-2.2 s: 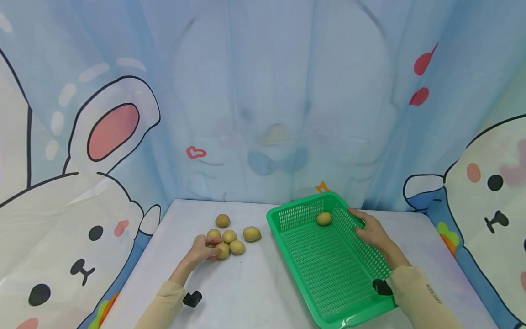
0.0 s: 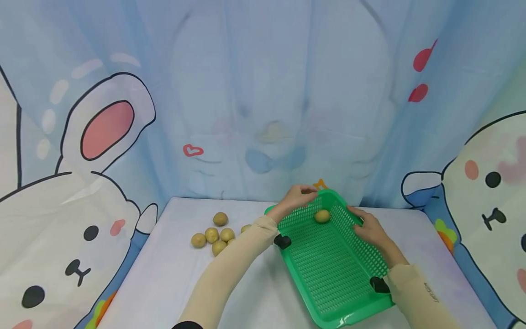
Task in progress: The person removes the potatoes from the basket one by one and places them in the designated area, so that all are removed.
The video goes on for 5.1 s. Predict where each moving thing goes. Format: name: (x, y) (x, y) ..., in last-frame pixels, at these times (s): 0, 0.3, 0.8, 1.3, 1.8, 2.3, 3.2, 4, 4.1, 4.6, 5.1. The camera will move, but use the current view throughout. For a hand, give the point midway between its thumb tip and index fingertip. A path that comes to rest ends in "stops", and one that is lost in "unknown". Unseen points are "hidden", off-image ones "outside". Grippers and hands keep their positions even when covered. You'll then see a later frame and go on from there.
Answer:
small yellow potato: (322, 216) (322, 216) (322, 216) (322, 216) (329, 225) (330, 225) (330, 227) (325, 213) (320, 212) (264, 204) (217, 217)
left hand: (330, 192) (335, 194) (339, 200) (338, 207) (338, 215) (344, 219) (342, 221) (336, 206) (332, 206) (278, 198) (230, 211)

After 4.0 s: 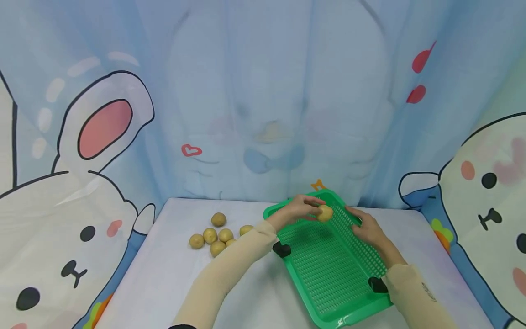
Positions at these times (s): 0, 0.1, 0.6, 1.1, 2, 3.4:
small yellow potato: (324, 213) (319, 212) (264, 204) (216, 218) (184, 247) (180, 252)
left hand: (335, 207) (331, 206) (277, 198) (229, 211) (198, 241) (195, 234)

